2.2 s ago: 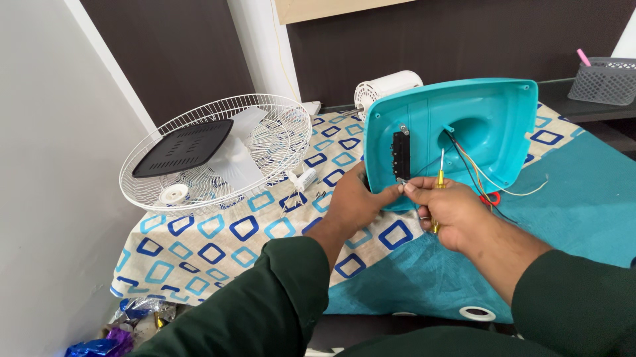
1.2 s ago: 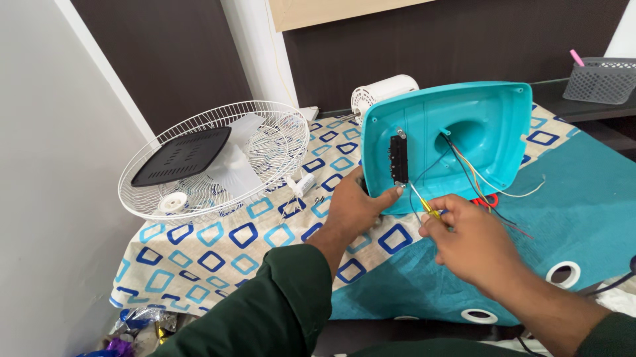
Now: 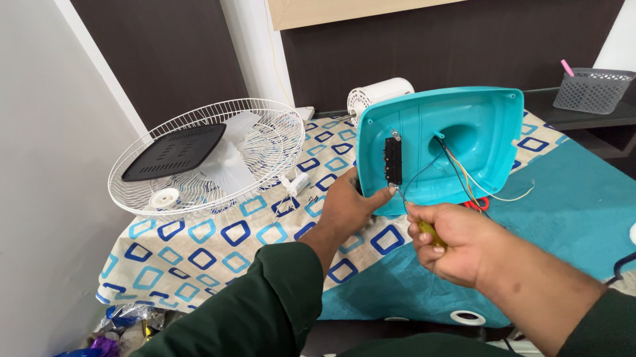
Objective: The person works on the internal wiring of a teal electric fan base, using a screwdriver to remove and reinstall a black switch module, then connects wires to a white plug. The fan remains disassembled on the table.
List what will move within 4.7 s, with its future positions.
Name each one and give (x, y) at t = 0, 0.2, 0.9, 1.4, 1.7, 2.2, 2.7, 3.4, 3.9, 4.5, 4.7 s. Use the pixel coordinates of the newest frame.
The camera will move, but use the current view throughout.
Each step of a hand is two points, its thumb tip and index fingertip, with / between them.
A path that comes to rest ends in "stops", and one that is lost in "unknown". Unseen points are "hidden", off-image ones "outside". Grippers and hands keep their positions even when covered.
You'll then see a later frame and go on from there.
yellow screwdriver: (421, 223) (420, 220) (419, 224) (419, 224) (417, 220) (418, 224) (413, 227) (416, 232) (458, 237) (453, 244) (453, 243)
left hand: (396, 192)/(382, 183) (395, 192)/(382, 184) (395, 192)/(383, 182) (394, 191)/(382, 184) (392, 193)/(382, 182) (390, 188)/(366, 166) (394, 191)/(404, 204) (395, 189)/(407, 192) (396, 194)/(410, 194) (393, 189)/(403, 193) (396, 196)/(403, 195)
right hand: (412, 205)/(414, 218) (418, 206)/(403, 216) (409, 203)/(409, 217) (406, 205)/(414, 218) (425, 203)/(407, 215) (412, 204)/(405, 218) (409, 210)/(406, 210) (426, 233)/(418, 238) (440, 233)/(449, 237) (435, 239)/(445, 244) (434, 239)/(443, 243)

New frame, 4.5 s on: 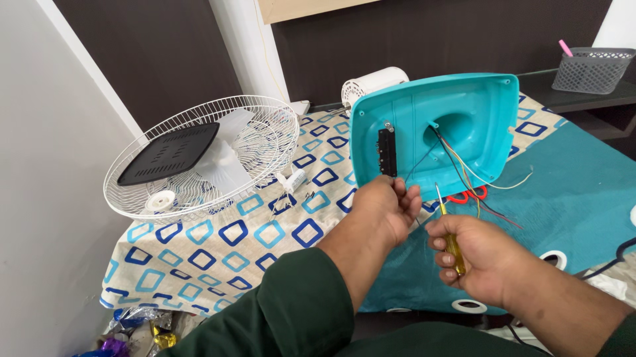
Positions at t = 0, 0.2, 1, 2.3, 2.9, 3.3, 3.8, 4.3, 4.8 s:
yellow screwdriver: (449, 232) (449, 232) (439, 227) (413, 159) (410, 141) (418, 146) (405, 165) (404, 163) (397, 158)
left hand: (388, 179)/(398, 183) (392, 187)/(398, 185) (320, 196)/(320, 192) (388, 135)/(385, 111) (389, 138)/(390, 116) (388, 129)/(381, 127) (398, 128)/(399, 149) (391, 136)/(386, 166) (399, 128)/(390, 153)
right hand: (431, 228)/(441, 233) (430, 228)/(439, 231) (423, 223)/(434, 231) (410, 146)/(402, 158) (402, 146)/(406, 151) (408, 158)/(430, 137) (403, 148)/(400, 156) (405, 154)/(395, 163) (386, 163)/(400, 174)

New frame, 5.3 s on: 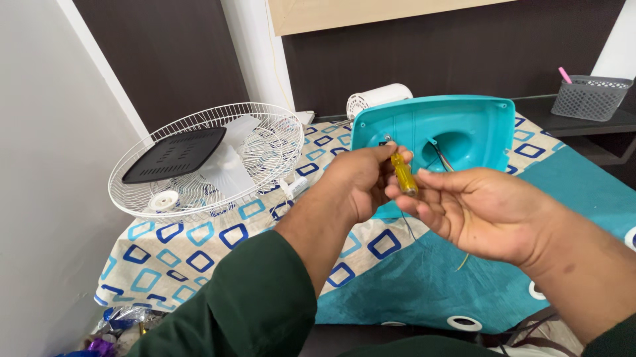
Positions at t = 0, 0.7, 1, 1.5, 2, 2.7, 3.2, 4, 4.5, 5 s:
yellow screwdriver: (400, 170) (405, 159) (404, 164) (406, 163) (406, 161) (471, 154) (453, 172) (443, 154) (426, 133) (423, 132)
left hand: (388, 142)/(404, 153) (399, 140)/(405, 152) (394, 141)/(413, 148) (399, 137)/(414, 149) (389, 130)/(403, 146) (391, 136)/(402, 136) (404, 150)/(396, 129) (392, 145)/(396, 143) (396, 144)/(385, 138) (391, 147)/(390, 142)
right hand: (427, 170)/(398, 180) (404, 159)/(401, 169) (425, 165)/(406, 168) (413, 150)/(397, 172) (403, 159)/(411, 172) (468, 167)/(468, 168) (445, 179)/(451, 192) (421, 174)/(425, 170) (393, 165)/(410, 154) (393, 165)/(409, 154)

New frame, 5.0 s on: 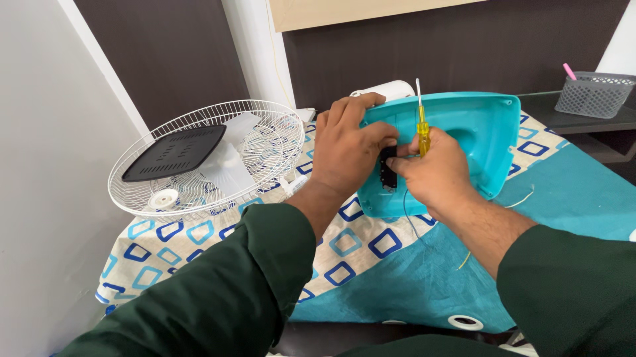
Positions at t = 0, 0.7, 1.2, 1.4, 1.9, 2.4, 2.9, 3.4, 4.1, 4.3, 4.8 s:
yellow screwdriver: (422, 129) (423, 131) (423, 138) (422, 137) (423, 140) (424, 137) (443, 150) (466, 149) (463, 148) (456, 150) (463, 146)
black switch module: (389, 167) (389, 168) (382, 169) (382, 169) (382, 170) (384, 167) (391, 186) (396, 185) (402, 182) (403, 176) (409, 173)
left hand: (390, 144)/(389, 139) (396, 130)/(383, 125) (321, 187)/(317, 187) (320, 199)/(320, 195) (324, 205)/(319, 188) (367, 197)/(352, 159) (370, 205)/(363, 158) (392, 197)/(386, 179) (383, 193)/(399, 201) (394, 193)/(403, 195) (372, 190)/(373, 201)
right hand: (392, 163)/(409, 151) (392, 162)/(410, 150) (391, 168)/(412, 157) (391, 167)/(410, 157) (391, 169)/(411, 160) (395, 161)/(412, 159) (405, 169)/(425, 163) (425, 164)/(432, 169) (417, 174)/(443, 172) (418, 182)/(439, 174) (419, 175)/(446, 168)

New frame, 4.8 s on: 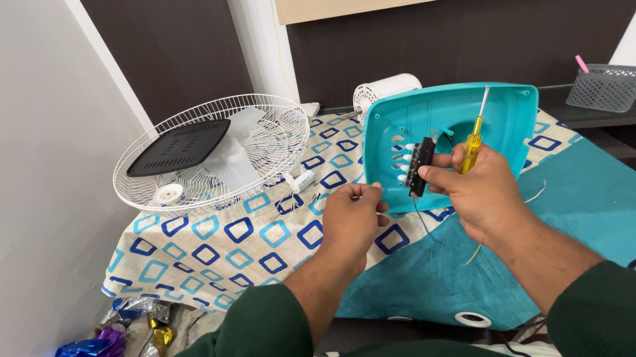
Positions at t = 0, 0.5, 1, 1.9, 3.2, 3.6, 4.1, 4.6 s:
yellow screwdriver: (474, 140) (455, 173) (470, 153) (439, 143) (440, 157) (425, 159) (426, 161) (433, 177)
black switch module: (420, 167) (409, 162) (407, 158) (406, 159) (403, 156) (404, 156) (404, 157) (400, 159)
left hand: (380, 185)/(381, 195) (406, 173)/(390, 154) (404, 151)/(397, 136) (397, 163)/(386, 156) (401, 152)/(390, 160) (403, 154)/(386, 161) (403, 156)/(386, 159) (342, 164)/(337, 162)
right hand: (428, 170)/(456, 162) (424, 166)/(415, 167) (419, 180)/(445, 177) (402, 170)/(418, 166) (408, 187)/(421, 182) (399, 188)/(419, 180) (397, 190)/(415, 181) (401, 188)/(430, 199)

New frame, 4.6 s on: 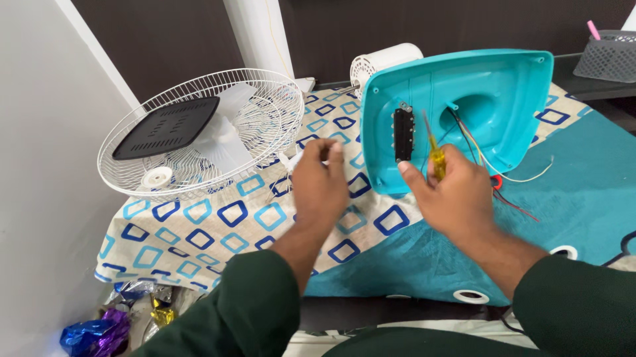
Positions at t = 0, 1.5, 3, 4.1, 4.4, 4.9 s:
yellow screwdriver: (436, 155) (329, 182) (331, 178) hidden hidden hidden
left hand: (339, 144)/(334, 141) (325, 197)/(318, 187) (358, 183)/(364, 194) (339, 164)/(343, 165) (340, 166)/(342, 167) (336, 170)/(337, 164)
right hand: (402, 168)/(433, 178) (336, 194)/(331, 176) (370, 199)/(371, 195) (400, 109)/(402, 106) (399, 106)/(403, 104) (397, 113)/(406, 108)

